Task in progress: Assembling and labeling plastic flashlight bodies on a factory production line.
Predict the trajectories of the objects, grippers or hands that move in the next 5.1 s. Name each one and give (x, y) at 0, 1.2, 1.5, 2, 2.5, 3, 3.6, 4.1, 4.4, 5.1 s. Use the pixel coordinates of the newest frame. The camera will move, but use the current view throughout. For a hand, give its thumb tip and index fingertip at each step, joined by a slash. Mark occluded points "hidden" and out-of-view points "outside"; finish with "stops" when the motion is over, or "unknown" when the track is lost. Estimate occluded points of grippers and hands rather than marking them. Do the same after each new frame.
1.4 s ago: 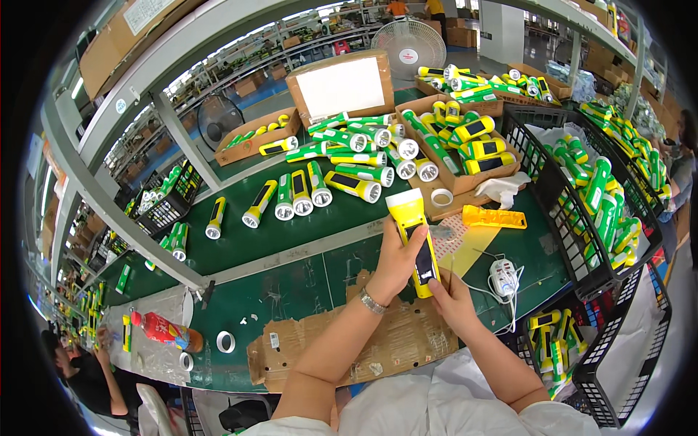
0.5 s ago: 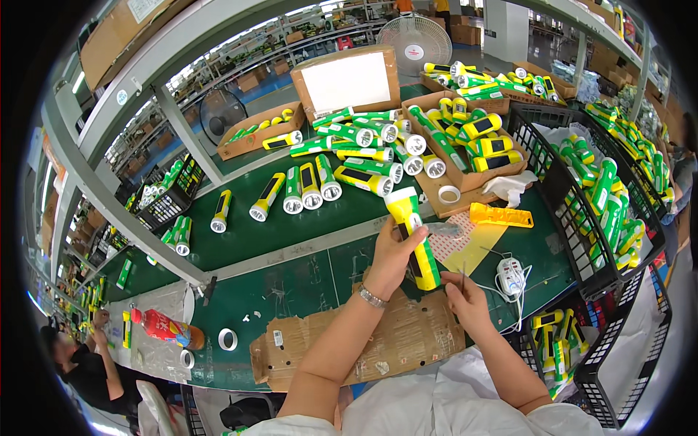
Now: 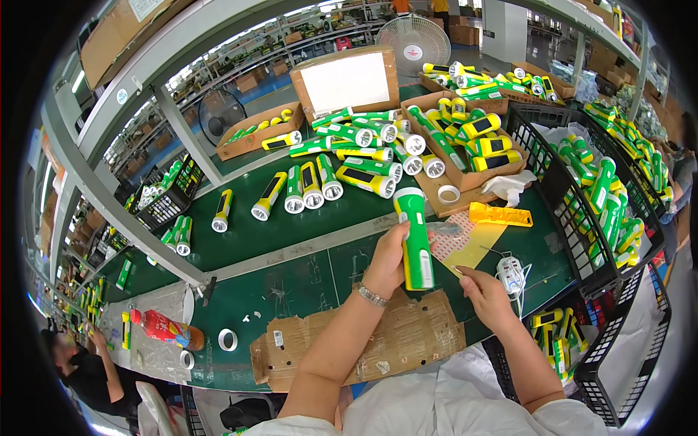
green and yellow flashlight: (414, 239) (410, 242) (406, 244) (404, 246) (544, 198) (582, 155) hidden hidden hidden hidden
green and yellow flashlight: (365, 181) (365, 181) (365, 181) (365, 181) (365, 181) (385, 179) (408, 243) (427, 263) (433, 260) (439, 258)
thin metal hand tool: (461, 274) hidden hidden hidden hidden hidden (464, 265) (456, 255) (448, 251) (471, 241)
left hand: (409, 223)/(422, 223) (413, 222)/(417, 224) (406, 222)/(413, 227) (403, 224)/(413, 230) (405, 202)/(404, 180) (395, 199)/(394, 175) (399, 211)/(394, 195) (413, 221)/(420, 214) (438, 241)/(428, 220) (436, 236)/(424, 206)
right hand: (464, 280)/(461, 271) (424, 305)/(426, 297) (425, 309)/(424, 304) (419, 286)/(431, 277) (520, 236)/(513, 225) (590, 153)/(578, 162) (461, 270)/(467, 257) (452, 261)/(451, 252) (453, 266)/(461, 261) (453, 255)/(459, 255)

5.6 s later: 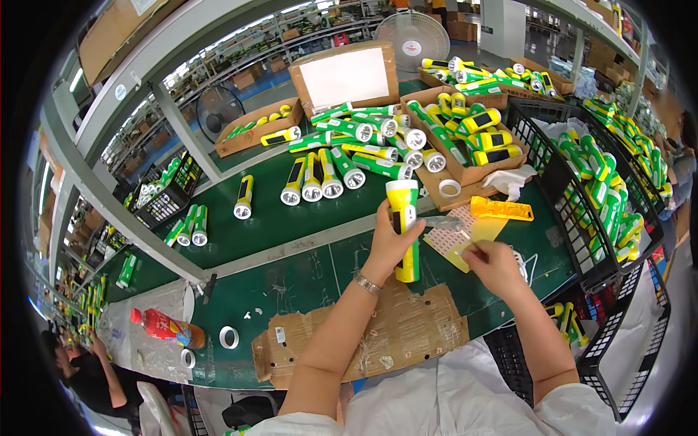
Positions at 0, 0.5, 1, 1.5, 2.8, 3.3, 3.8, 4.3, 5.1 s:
green and yellow flashlight: (405, 231) (419, 245) (410, 236) (399, 234) (421, 222) (535, 159) (574, 140) (571, 129) hidden
green and yellow flashlight: (382, 166) (382, 166) (382, 166) (382, 166) (382, 166) (382, 166) (399, 176) (432, 196) (450, 250)
thin metal hand tool: (472, 244) (453, 257) (431, 271) (414, 307) hidden hidden hidden (448, 262) (455, 243)
left hand: (421, 224)/(395, 200) (415, 223)/(438, 233) (411, 215)/(421, 223) (404, 215)/(408, 215) (399, 216)/(421, 213) (399, 193)/(400, 176) (393, 187)/(401, 179) (431, 219)/(401, 193) (430, 227)/(425, 208)
right hand: (464, 255)/(467, 254) (451, 233)/(451, 219) (436, 269)/(445, 268) (430, 300)/(428, 294) (428, 259)/(437, 255) (551, 179)/(538, 195) (576, 144)/(571, 151) (458, 265)/(460, 253) (457, 250)/(463, 248)

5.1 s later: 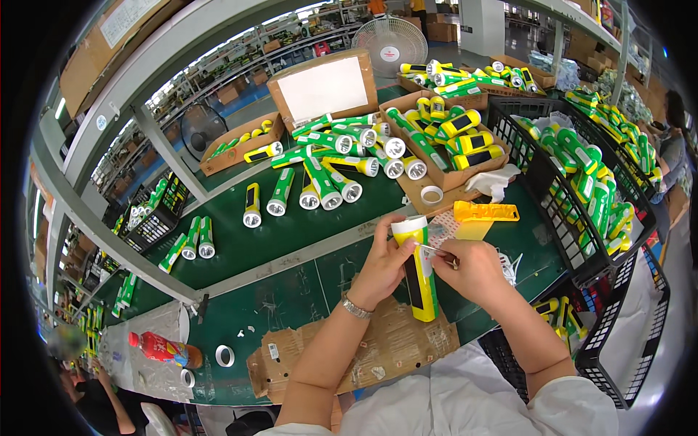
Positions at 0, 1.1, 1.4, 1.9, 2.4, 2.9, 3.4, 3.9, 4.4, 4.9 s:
green and yellow flashlight: (418, 268) (398, 258) (392, 274) (401, 256) (354, 252) (302, 295) (231, 428) outside stops
green and yellow flashlight: (252, 205) (252, 205) (252, 205) (252, 205) (252, 205) (252, 205) (252, 205) (252, 205) (269, 196) (282, 208)
thin metal hand tool: (436, 252) hidden hidden hidden (445, 258) (424, 262) (423, 263) (422, 264) hidden hidden
left hand: (410, 237)/(405, 218) (394, 236)/(413, 243) (398, 240)/(413, 250) (396, 227)/(417, 238) (349, 229)/(367, 235) (298, 269)/(323, 271) (233, 412)/(218, 401) (217, 343)/(213, 334) (281, 208)/(264, 217) (295, 217)/(273, 197)
right hand: (438, 259)/(444, 256) (429, 249)/(425, 237) (412, 257)/(408, 248) (424, 254)/(428, 249) (445, 258)/(444, 255) (436, 253)/(437, 252) (440, 244)/(438, 245) (439, 252)/(438, 253) (437, 264)/(436, 263) (437, 262)/(437, 259)

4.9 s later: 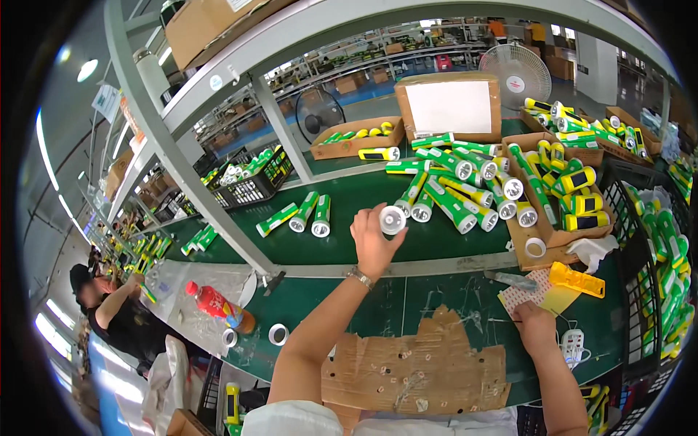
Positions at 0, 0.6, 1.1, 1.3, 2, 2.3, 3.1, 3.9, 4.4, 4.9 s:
green and yellow flashlight: (393, 220) (465, 316) (489, 341) (492, 341) (498, 313) (486, 303) (490, 318) (472, 302) (471, 306) (583, 292)
thin metal hand tool: hidden (528, 315) (517, 336) (514, 326) (528, 319) (515, 330) (497, 334) (469, 379) hidden hidden
left hand: (401, 230)/(384, 205) (448, 251)/(479, 257) (478, 274)/(499, 282) (483, 283)/(498, 286) (509, 318)/(490, 271) (489, 284)/(497, 281) (494, 290)/(506, 299) (478, 278)/(483, 282) (476, 280)/(483, 287) (497, 276)/(503, 257)
right hand: (517, 318)/(519, 315) (529, 320)/(537, 316) (509, 338)/(514, 336) (512, 337)/(519, 335) (518, 322)/(524, 323) (525, 340)/(522, 334) (501, 342)/(507, 341) (472, 363)/(480, 360) (469, 350)/(485, 342) (561, 333)/(553, 320)

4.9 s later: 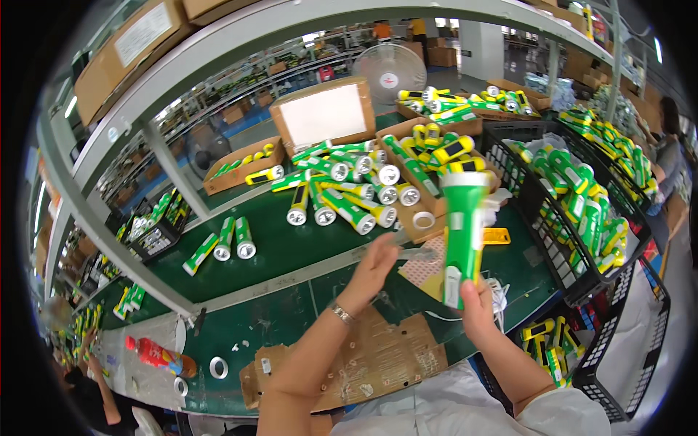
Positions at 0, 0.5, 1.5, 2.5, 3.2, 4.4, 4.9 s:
green and yellow flashlight: (462, 238) (594, 196) hidden hidden hidden hidden hidden
green and yellow flashlight: (349, 213) (350, 214) (392, 298) (393, 307) (398, 302) outside hidden
left hand: (389, 253)/(389, 236) (363, 227)/(367, 212) (361, 246)/(384, 246) (365, 250)/(402, 258) (371, 257)/(384, 253) outside outside
right hand: (463, 281)/(453, 273) (597, 196)/(580, 203) (445, 314)/(449, 308) (420, 316)/(419, 306) (426, 324)/(403, 327) outside unknown

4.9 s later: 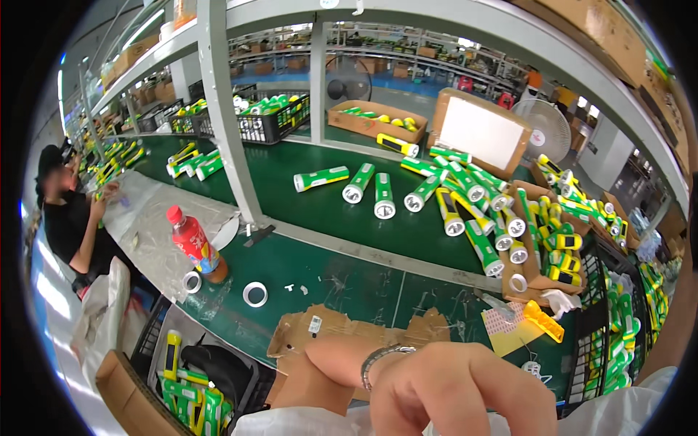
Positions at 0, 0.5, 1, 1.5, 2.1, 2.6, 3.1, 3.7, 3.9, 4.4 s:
green and yellow flashlight: (423, 192) (423, 192) (429, 191) (437, 212) (475, 328) (473, 345) (469, 348) (466, 338) (468, 335) (478, 325)
thin metal hand tool: hidden hidden (483, 363) (475, 371) (506, 358) (512, 349) (517, 342) (519, 337) (502, 346) (524, 335)
left hand: outside (444, 394)/(498, 415) (433, 221)/(427, 195) (450, 224)/(448, 198) (493, 274)/(503, 283) (500, 290)/(507, 304) (505, 295)/(508, 309) (503, 295)/(503, 306) (509, 304)/(504, 305) (510, 312)/(509, 280)

